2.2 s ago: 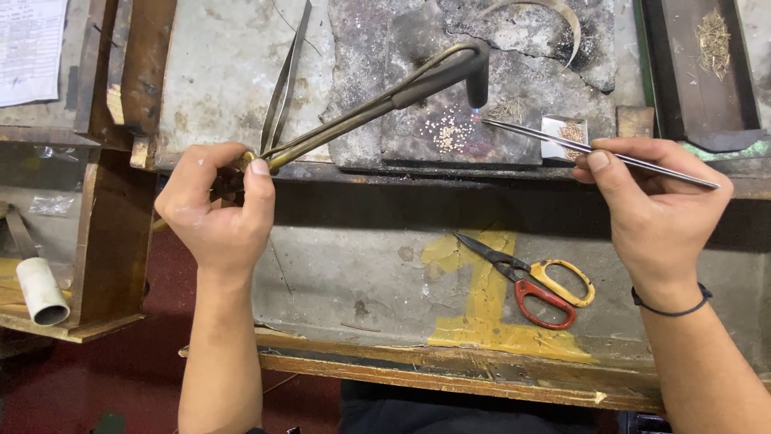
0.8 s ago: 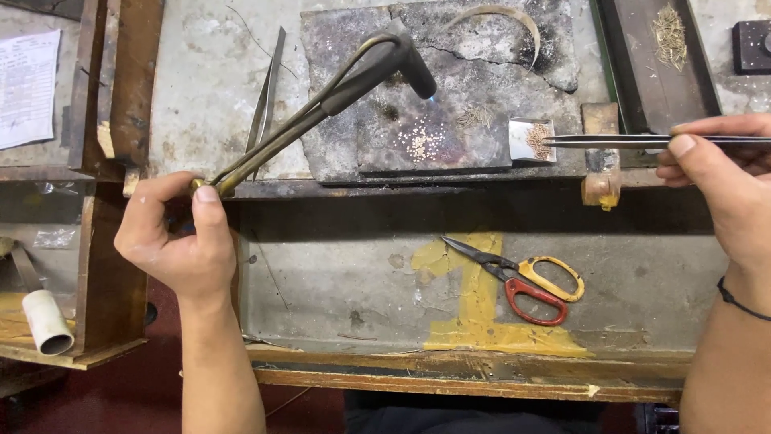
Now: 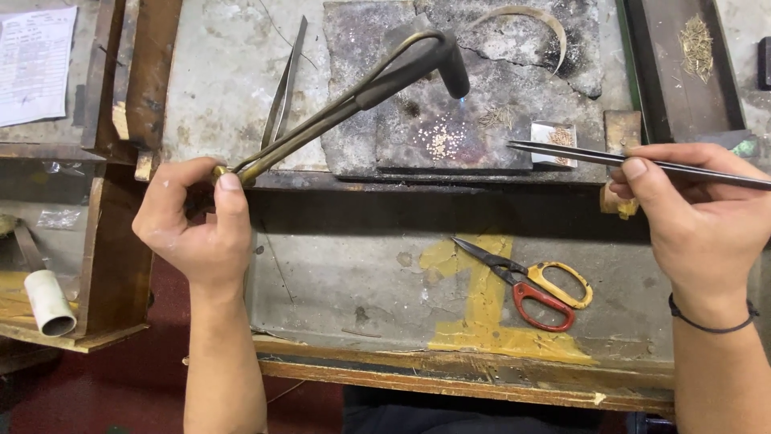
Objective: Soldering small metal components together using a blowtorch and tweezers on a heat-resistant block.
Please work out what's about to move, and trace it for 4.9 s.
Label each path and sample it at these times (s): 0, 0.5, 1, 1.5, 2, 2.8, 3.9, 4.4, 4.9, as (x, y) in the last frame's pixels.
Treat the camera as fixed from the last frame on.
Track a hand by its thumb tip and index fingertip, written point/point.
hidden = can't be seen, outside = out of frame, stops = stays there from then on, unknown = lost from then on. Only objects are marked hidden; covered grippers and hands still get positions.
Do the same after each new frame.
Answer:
brass blowtorch with black nozzle: (341, 111) (343, 112) (365, 119) (365, 119) (365, 120) (346, 109) (352, 114) (363, 119) (365, 121)
long steel tweezers: (638, 164) (639, 164) (599, 165) (580, 165) (577, 166) (682, 156) (629, 164) (585, 167) (580, 167)
left hand: (223, 176)/(219, 169) (224, 176)/(221, 168) (251, 172)/(247, 167) (252, 169)/(248, 168) (252, 171)/(247, 168) (229, 172)/(226, 167) (233, 170)/(231, 165) (249, 171)/(245, 167) (251, 171)/(247, 168)
right hand: (632, 152)/(636, 154) (630, 153)/(633, 153) (589, 162)/(596, 157) (572, 164)/(581, 157) (569, 163)/(575, 159) (695, 155)/(698, 147) (617, 158)/(620, 155) (577, 167)/(586, 161) (573, 166)/(580, 163)

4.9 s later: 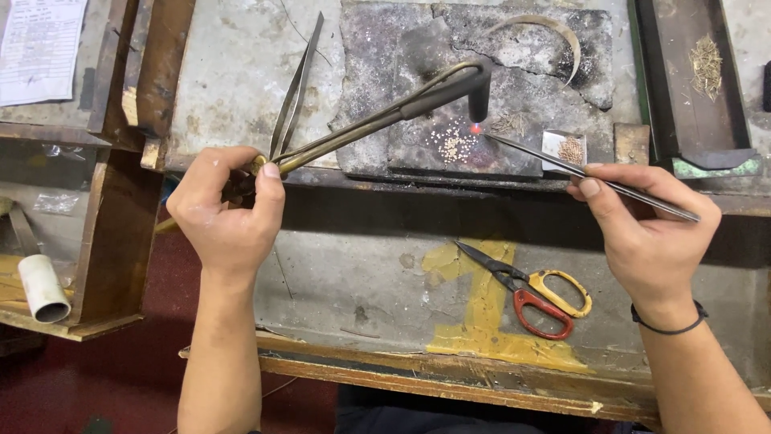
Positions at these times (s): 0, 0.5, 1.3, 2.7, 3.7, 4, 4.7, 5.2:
long steel tweezers: (592, 176) (592, 175) (589, 174) (728, 186) (623, 178) (613, 181) (606, 181) (602, 180)
left hand: (265, 164)/(260, 160) (263, 165)/(259, 161) (257, 163)/(254, 159) (247, 168)/(241, 163) (247, 166)/(244, 161) (252, 164)/(249, 159) (263, 165)/(258, 158) (262, 166)/(258, 159)
right hand: (584, 175)/(592, 172) (586, 177)/(593, 171) (584, 173)/(589, 169) (698, 173)/(698, 169) (614, 172)/(618, 171) (603, 176)/(607, 173) (596, 175)/(600, 173) (595, 173)/(599, 173)

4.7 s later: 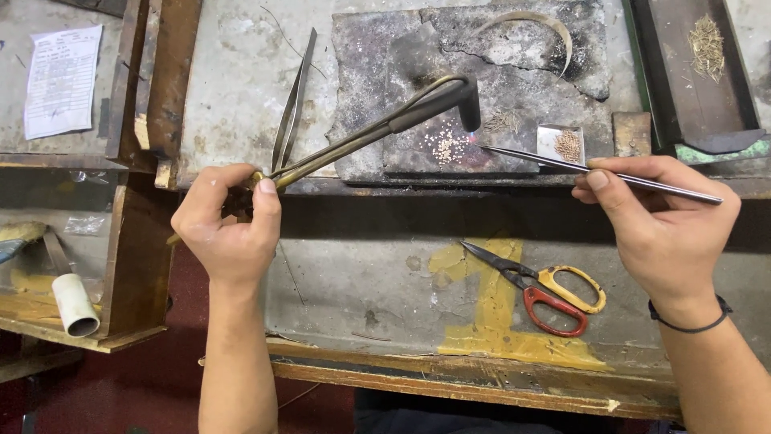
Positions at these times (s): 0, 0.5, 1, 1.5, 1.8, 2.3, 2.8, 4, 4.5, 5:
brass blowtorch with black nozzle: (372, 134) (373, 135) (372, 135) (360, 128) (351, 123) (336, 111) (336, 114) (329, 108) (314, 109) (313, 109)
long steel tweezers: (601, 174) (597, 173) (596, 172) (597, 172) (595, 172) (592, 172) (717, 159) (669, 337) (647, 354) (745, 372)
left hand: (260, 180)/(256, 173) (260, 181)/(257, 174) (260, 182)/(256, 175) (244, 179)/(241, 173) (236, 184)/(233, 176) (223, 182)/(223, 174) (227, 181)/(224, 174) (226, 179)/(225, 174) (221, 182)/(220, 173) (221, 183)/(219, 174)
right hand: (591, 169)/(595, 166) (589, 167)/(594, 166) (588, 168)/(593, 167) (587, 167)/(591, 164) (586, 168)/(591, 165) (585, 170)/(586, 163) (709, 150)/(709, 145) (638, 418)/outside outside outside

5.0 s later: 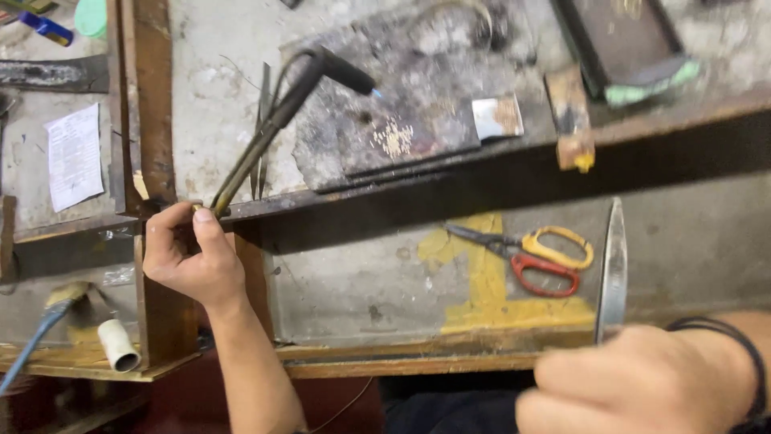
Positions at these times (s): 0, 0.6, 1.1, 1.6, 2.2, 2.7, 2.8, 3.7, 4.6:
brass blowtorch with black nozzle: (266, 134) (284, 134) (291, 134) (293, 134) (299, 138) (307, 143) stops
long steel tweezers: (612, 280) (600, 138) (542, 145) (536, 139) (546, 145) (546, 143) (547, 142) (532, 147) (513, 140)
left hand: (200, 214)/(197, 206) (202, 213)/(205, 209) (206, 208)/(207, 205) (208, 208)/(207, 205) (211, 208)/(212, 206) (220, 208)/(221, 207) stops
right hand: (546, 426)/outside (644, 141)/(616, 115) (535, 143)/(547, 139) (530, 137)/(537, 136) (537, 143)/(544, 138) (538, 143)/(545, 138) (537, 143)/(544, 135) (528, 151)/(535, 144) (509, 144)/(515, 137)

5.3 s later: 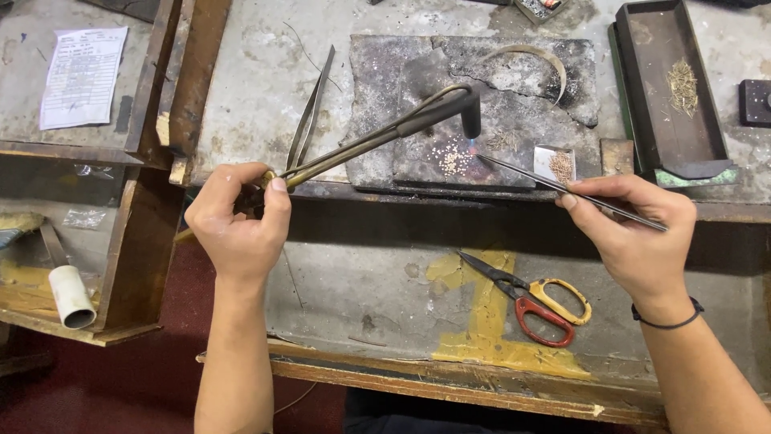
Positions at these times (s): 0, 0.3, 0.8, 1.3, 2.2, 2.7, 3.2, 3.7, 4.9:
brass blowtorch with black nozzle: (379, 137) (350, 121) (349, 123) (348, 124) (353, 126) (354, 127) (356, 128) (357, 120) (351, 119)
long steel tweezers: (571, 192) (601, 197) (682, 195) (683, 195) (627, 192) (615, 193) (595, 199) (592, 199) (554, 193)
left hand: (272, 178)/(270, 177) (241, 180)/(237, 173) (246, 176)/(245, 172) (245, 179)/(243, 175) (249, 180)/(245, 174) (248, 180)/(244, 171) (251, 178)/(249, 171) (250, 176)/(251, 168) (245, 179)/(242, 170)
right hand: (566, 196)/(575, 191) (583, 194)/(593, 187) (666, 190)/(680, 187) (669, 190)/(683, 186) (616, 194)/(622, 186) (609, 192)/(610, 185) (584, 199)/(586, 193) (584, 201)/(588, 193) (547, 194)/(550, 188)

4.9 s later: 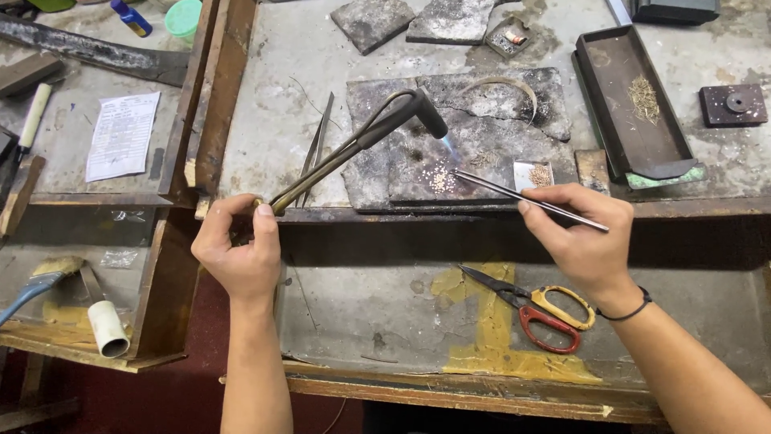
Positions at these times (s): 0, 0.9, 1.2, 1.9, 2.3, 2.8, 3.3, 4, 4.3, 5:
brass blowtorch with black nozzle: (347, 151) (357, 154) (361, 155) (363, 156) (363, 156) (350, 149) (344, 150) (359, 152) (367, 157) (369, 159)
long steel tweezers: (530, 200) (568, 198) (556, 199) (547, 198) (546, 197) (544, 197) (623, 193) (562, 196) (552, 197) (546, 196)
left hand: (259, 207)/(256, 201) (270, 206)/(268, 202) (272, 206)/(273, 201) (275, 206)/(275, 201) (276, 207)/(275, 200) (263, 204)/(263, 200) (258, 205)/(256, 200) (270, 205)/(271, 199) (278, 205)/(279, 201) (280, 205)/(280, 200)
right hand: (524, 202)/(526, 196) (560, 197)/(562, 193) (547, 200)/(551, 192) (540, 198)/(543, 191) (539, 198)/(541, 191) (539, 198)/(540, 191) (612, 188)/(618, 182) (554, 195)/(554, 190) (545, 195)/(546, 191) (537, 195)/(540, 190)

